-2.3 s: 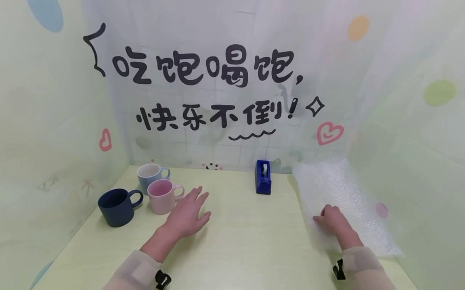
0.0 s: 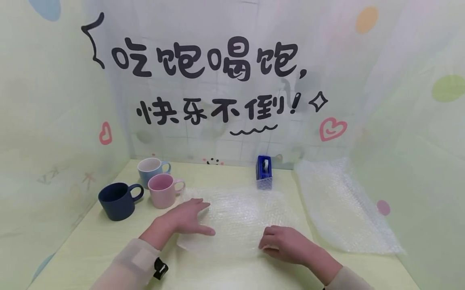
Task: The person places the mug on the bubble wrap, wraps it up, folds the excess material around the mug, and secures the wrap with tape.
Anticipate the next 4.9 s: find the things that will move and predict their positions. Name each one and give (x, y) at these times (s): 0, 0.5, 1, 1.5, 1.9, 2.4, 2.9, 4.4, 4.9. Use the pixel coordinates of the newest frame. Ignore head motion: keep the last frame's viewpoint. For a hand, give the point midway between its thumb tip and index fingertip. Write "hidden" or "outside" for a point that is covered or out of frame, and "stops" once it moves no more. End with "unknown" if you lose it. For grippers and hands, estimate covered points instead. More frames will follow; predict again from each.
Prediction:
pink mug: (162, 191) (162, 191) (162, 191) (162, 191) (162, 191) (166, 188) (169, 182) (246, 204) (246, 204)
left hand: (206, 216) (205, 222) (203, 226) (203, 213) (168, 177) (159, 182) (163, 176) (242, 196) (241, 201)
right hand: (256, 250) (261, 226) (259, 230) stops

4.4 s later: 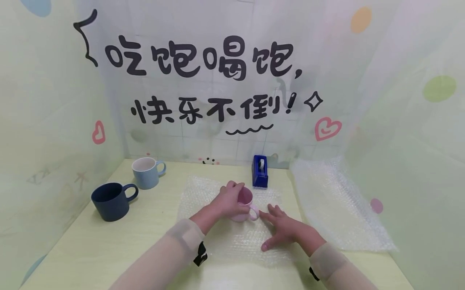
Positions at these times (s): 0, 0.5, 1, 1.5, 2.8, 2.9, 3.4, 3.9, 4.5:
left hand: (238, 196) (237, 201) (236, 201) (236, 201) (213, 181) (201, 177) (187, 189) (225, 192) (227, 199)

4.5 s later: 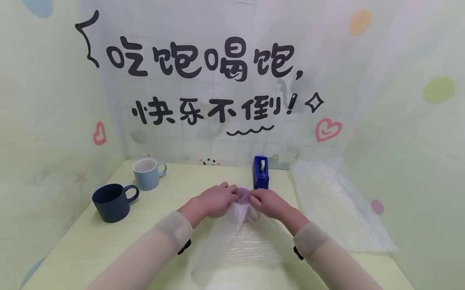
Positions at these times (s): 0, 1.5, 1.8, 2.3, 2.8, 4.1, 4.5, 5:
bubble wrap sheet: (237, 229) (239, 228) (239, 229) (239, 229) (242, 223) (235, 210) stops
right hand: (242, 201) (239, 195) (237, 196) (237, 196) (225, 266) (231, 188) (228, 205) (228, 208)

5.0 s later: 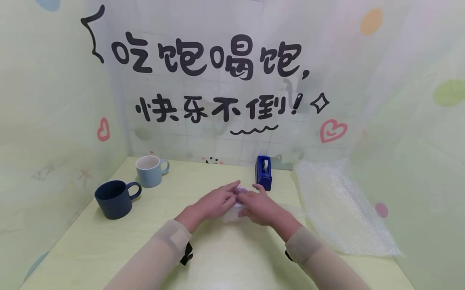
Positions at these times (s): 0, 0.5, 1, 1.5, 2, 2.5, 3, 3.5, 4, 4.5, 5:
left hand: (227, 202) (231, 204) (230, 202) (225, 195) (231, 191) (232, 195) (231, 199) (230, 198) (227, 200) (231, 199) (231, 196)
right hand: (231, 208) (230, 207) (241, 196) (240, 201) (236, 207) (237, 206) (236, 203) (232, 250) (235, 201) (236, 196) (234, 204)

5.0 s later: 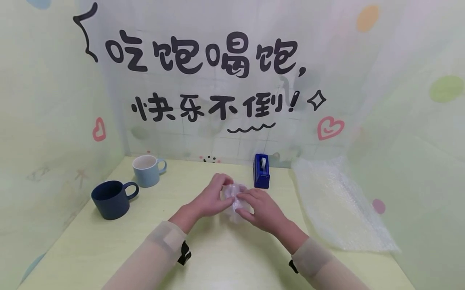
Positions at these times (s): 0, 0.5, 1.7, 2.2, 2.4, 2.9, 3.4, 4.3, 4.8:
strip of clear tape: hidden hidden hidden hidden hidden hidden (263, 172) (263, 174) (262, 192)
right hand: (231, 202) (230, 206) (242, 186) (261, 173) (261, 172) (258, 166) (257, 173) (261, 182) (253, 204)

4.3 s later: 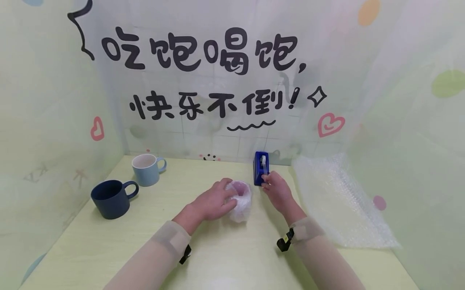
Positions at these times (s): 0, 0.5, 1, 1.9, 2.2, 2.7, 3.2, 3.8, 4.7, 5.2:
strip of clear tape: (263, 172) (262, 190) (261, 192) (262, 184) (262, 186) (261, 189) (258, 182) (241, 179) (235, 186) (234, 186)
right hand: (261, 180) (253, 202) (257, 202) (255, 184) (255, 185) (254, 189) (253, 179) (235, 174) (231, 179) (229, 181)

